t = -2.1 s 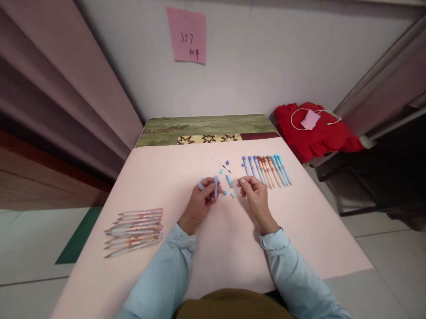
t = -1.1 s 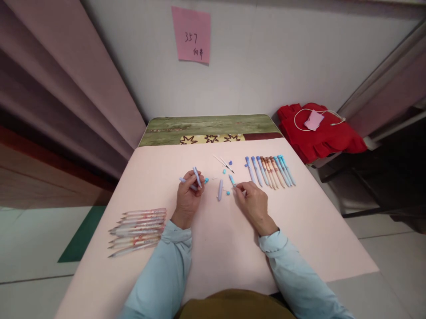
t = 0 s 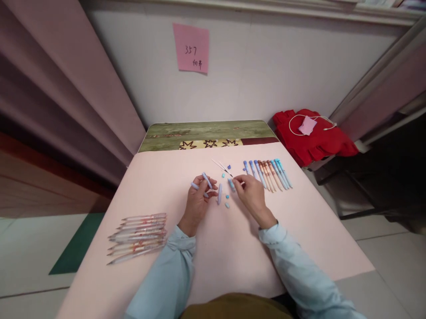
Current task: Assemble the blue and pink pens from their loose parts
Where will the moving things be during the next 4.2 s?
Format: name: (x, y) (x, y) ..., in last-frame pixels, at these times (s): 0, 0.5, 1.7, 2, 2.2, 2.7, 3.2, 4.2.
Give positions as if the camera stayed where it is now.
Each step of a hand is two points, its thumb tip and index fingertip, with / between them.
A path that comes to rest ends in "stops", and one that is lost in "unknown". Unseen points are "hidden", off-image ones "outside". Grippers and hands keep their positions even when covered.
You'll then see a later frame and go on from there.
pale blue pen front barrel: (208, 181) (214, 183) (221, 187) (220, 187) (222, 188) (216, 193) (218, 194) (228, 192)
pale blue pen rear barrel: (196, 186) (200, 188) (208, 189) (207, 189) (208, 188) hidden hidden (214, 192)
white pen refill: (224, 167) (222, 166) (249, 172) (248, 173) (245, 175) (219, 175) (218, 179) hidden
left hand: (207, 180)/(209, 180) (214, 184)/(216, 183) (221, 187)/(223, 186) (220, 187)/(222, 184) (223, 188)/(226, 186) (230, 197)/(233, 197) (232, 199)/(234, 206) (231, 193)/(233, 192)
right hand: (235, 181)/(233, 182) (232, 172)/(232, 173) (246, 176)/(245, 178) (245, 176)/(246, 179) (242, 177)/(242, 179) (220, 178)/(220, 175) (221, 185)/(221, 185) (237, 188)/(234, 187)

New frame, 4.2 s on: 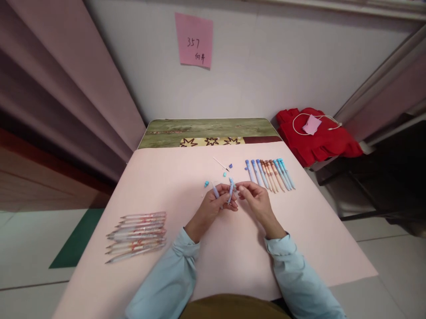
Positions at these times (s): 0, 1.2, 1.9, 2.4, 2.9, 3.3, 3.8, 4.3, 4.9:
pale blue pen front barrel: (230, 192) (207, 188) (215, 195) (217, 195) (217, 196) (218, 196) (219, 199) stops
pale blue pen rear barrel: (216, 191) (248, 180) (241, 187) (240, 188) (240, 189) (238, 190) (237, 195) (235, 196) (234, 197)
left hand: (233, 194)/(235, 192) (204, 178)/(212, 184) (219, 195)/(220, 196) (222, 197)/(224, 195) (222, 198)/(225, 196) (221, 198)/(224, 195) (221, 201)/(225, 198) stops
right hand: (240, 188)/(236, 187) (251, 180)/(248, 178) (241, 188)/(240, 184) (238, 190)/(237, 187) (238, 190)/(237, 188) (236, 192)/(236, 189) (234, 198)/(233, 195) (233, 198)/(232, 198) (233, 194)/(236, 202)

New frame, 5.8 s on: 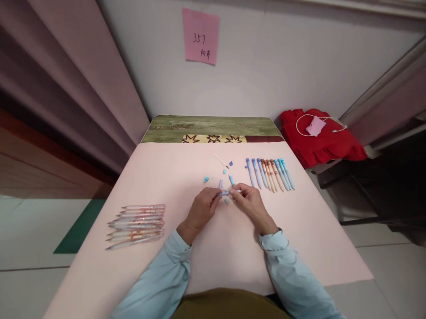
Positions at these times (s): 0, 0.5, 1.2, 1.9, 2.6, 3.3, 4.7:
pale blue pen front barrel: (220, 194) (217, 203) (228, 206) (224, 217) (225, 221) (199, 207) (196, 200)
pale blue pen rear barrel: (232, 192) (223, 184) (231, 190) (237, 197) (234, 197) (201, 184) (193, 180)
left hand: (220, 197)/(224, 193) (223, 194)/(224, 194) (231, 200)/(234, 202) (232, 205)/(235, 209) (232, 206)/(233, 207) (202, 181)/(206, 175) (192, 178)/(196, 176)
right hand: (231, 191)/(232, 196) (234, 189)/(232, 182) (235, 191)/(230, 187) (244, 181)/(236, 185) (241, 182)/(237, 185) (244, 180)/(242, 183) (236, 193)/(233, 190)

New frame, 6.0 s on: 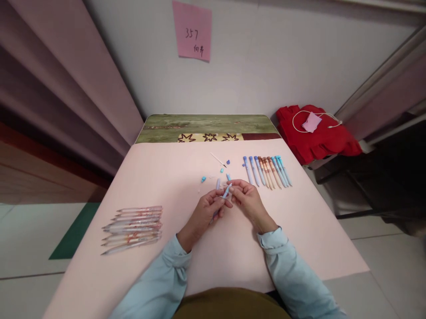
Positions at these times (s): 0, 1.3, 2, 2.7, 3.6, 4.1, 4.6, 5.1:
pale blue pen front barrel: (218, 207) (194, 197) (196, 197) (189, 201) (197, 203) (195, 201) (208, 206) (218, 209)
pale blue pen rear barrel: (226, 192) (191, 180) (196, 181) (186, 186) (198, 186) (195, 185) (215, 193) (227, 198)
light turquoise pen collar: hidden (222, 171) (230, 180) (239, 191) (243, 188) (247, 186) (240, 188) (234, 191)
left hand: (226, 200)/(229, 197) (191, 181)/(196, 183) (196, 181)/(201, 179) (185, 186)/(191, 183) (198, 188)/(203, 189) (195, 187)/(201, 187) (214, 195)/(217, 197) (224, 205)/(227, 207)
right hand: (230, 188)/(228, 184) (230, 177)/(227, 175) (226, 193)/(224, 190) (238, 190)/(240, 188) (242, 189)/(244, 185) (246, 186)/(247, 184) (240, 189)/(239, 184) (235, 193)/(233, 188)

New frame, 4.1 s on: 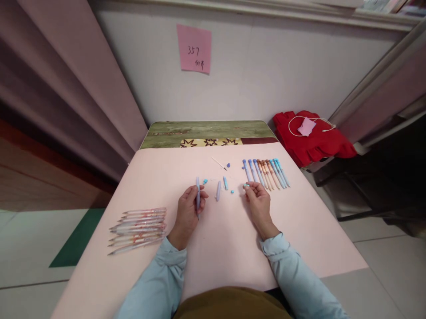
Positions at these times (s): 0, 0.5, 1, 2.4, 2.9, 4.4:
pale blue pen front barrel: (198, 201) (211, 205) (220, 209) (208, 209) (206, 209) (214, 225)
pale blue pen rear barrel: (198, 186) (217, 193) (228, 198) (211, 195) (208, 194) (223, 209)
light turquoise pen collar: (247, 186) (240, 188) (234, 191) (213, 187) (210, 186) (228, 201)
left hand: (198, 187)/(203, 188) (216, 194)/(219, 197) (226, 204)/(228, 206) (212, 193)/(216, 188) (209, 190)/(214, 189) (226, 202)/(229, 207)
right hand: (246, 187)/(247, 185) (241, 189)/(240, 185) (235, 192)/(233, 188) (242, 189)/(240, 190) (234, 194)/(233, 191) (231, 199)/(229, 192)

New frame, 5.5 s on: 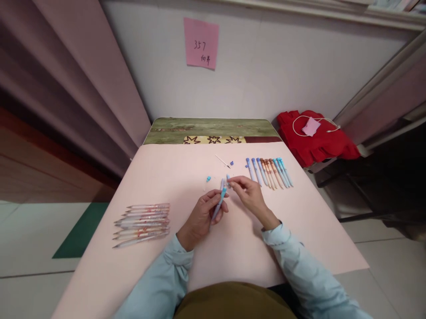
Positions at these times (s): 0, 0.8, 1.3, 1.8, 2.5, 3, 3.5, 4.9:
pale blue pen front barrel: (216, 214) (216, 212) (220, 210) (221, 211) (218, 214) (219, 216) (217, 217) (212, 204)
pale blue pen rear barrel: (222, 199) (221, 198) (226, 197) (227, 200) (224, 201) (224, 200) (220, 198) (207, 189)
light turquoise pen collar: (224, 191) (223, 191) (228, 193) (229, 196) (227, 195) (228, 193) (222, 191) (205, 183)
bright blue pen topper: (208, 179) (232, 183) (232, 186) (232, 190) (229, 190) (229, 188) (224, 185) (202, 177)
left hand: (221, 195)/(227, 197) (221, 195)/(225, 190) (227, 197)/(229, 193) (229, 199)/(232, 197) (227, 198)/(230, 204) (223, 195)/(230, 201) (220, 194)/(227, 199) (201, 183)/(202, 183)
right hand: (231, 183)/(227, 182) (236, 181)/(233, 179) (235, 185)/(233, 183) (234, 188)/(231, 186) (230, 190)/(227, 189) (233, 189)/(228, 186) (226, 193)/(222, 190) (212, 211)/(215, 211)

